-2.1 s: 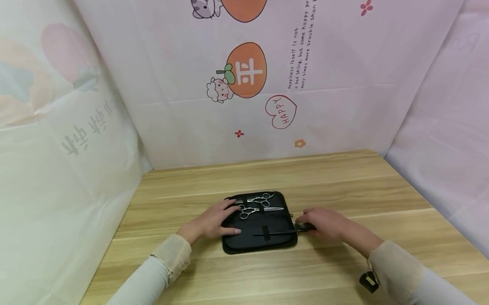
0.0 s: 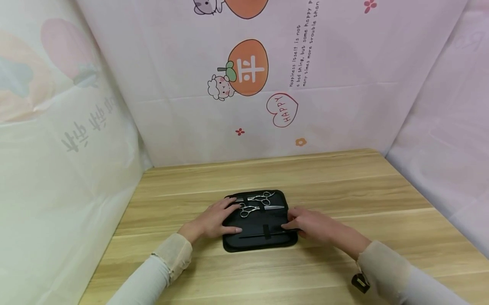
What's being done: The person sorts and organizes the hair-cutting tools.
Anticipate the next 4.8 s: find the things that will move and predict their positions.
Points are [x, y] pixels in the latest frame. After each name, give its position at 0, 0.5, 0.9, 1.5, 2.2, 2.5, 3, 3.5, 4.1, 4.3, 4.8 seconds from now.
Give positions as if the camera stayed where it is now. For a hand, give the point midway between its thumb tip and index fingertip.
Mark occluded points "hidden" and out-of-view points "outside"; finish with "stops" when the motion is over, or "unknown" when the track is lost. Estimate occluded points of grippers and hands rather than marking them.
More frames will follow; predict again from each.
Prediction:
black tail comb: [271, 234] [267, 235] [263, 236] stops
right hand: [295, 228] [294, 228] [287, 231] [282, 231] [286, 230] [287, 229] [285, 230] [285, 230] [291, 228] stops

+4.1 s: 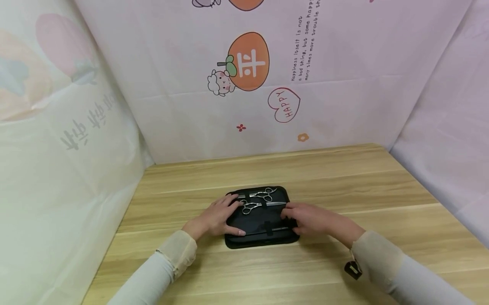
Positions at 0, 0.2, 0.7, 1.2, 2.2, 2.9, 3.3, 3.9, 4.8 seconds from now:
black zippered tool case: [261, 218] [261, 218] [261, 218] [261, 218] [261, 218] [261, 218] [261, 217] [260, 215] [258, 207]
left hand: [249, 218] [249, 217] [249, 218] [250, 218] [240, 196] [232, 197] [231, 195] [231, 190] [230, 185]
right hand: [293, 225] [294, 225] [293, 223] [293, 219] [285, 191] [285, 189] [287, 188] [289, 186] [290, 180]

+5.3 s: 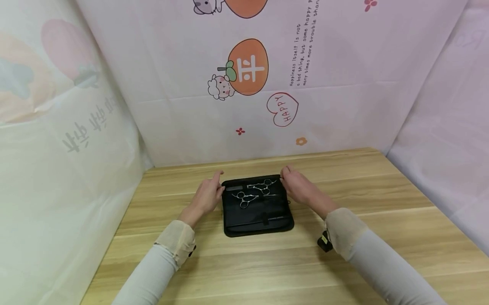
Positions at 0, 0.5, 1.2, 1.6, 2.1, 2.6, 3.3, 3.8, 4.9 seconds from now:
left hand: [230, 181] [230, 185] [232, 187] [231, 190] [231, 198] [232, 205] [233, 215] [233, 220] [257, 217]
right hand: [286, 179] [287, 180] [287, 183] [289, 187] [292, 195] [295, 202] [298, 212] [299, 218] [298, 195]

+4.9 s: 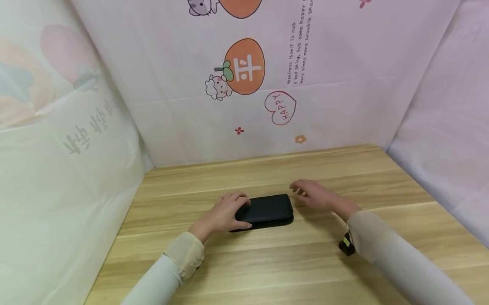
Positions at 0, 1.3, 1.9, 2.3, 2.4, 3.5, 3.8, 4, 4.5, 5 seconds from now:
left hand: [256, 215] [267, 214] stops
right hand: [297, 193] [295, 198] [298, 199] [301, 200] [300, 201] [298, 203] [299, 204] [300, 205] [301, 208] [304, 211]

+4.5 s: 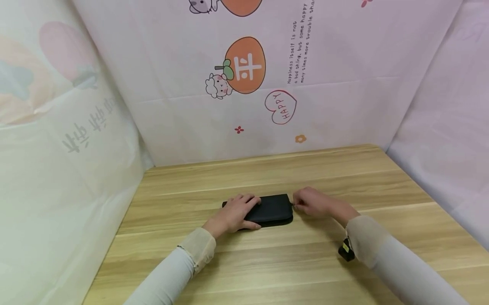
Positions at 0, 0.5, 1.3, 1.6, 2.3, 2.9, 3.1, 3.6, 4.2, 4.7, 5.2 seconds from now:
right hand: [301, 208] [304, 211] [306, 216] [307, 218] [303, 221] [300, 224] [297, 225] [293, 227] [284, 228] [280, 228] [274, 228]

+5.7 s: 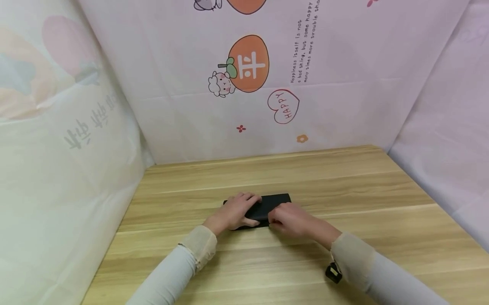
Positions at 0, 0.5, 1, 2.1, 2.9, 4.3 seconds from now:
left hand: [266, 211] [265, 214] [273, 224] [274, 230] [269, 226] [259, 228]
right hand: [277, 228] [278, 227] [278, 226] [281, 206] [278, 209] [277, 209]

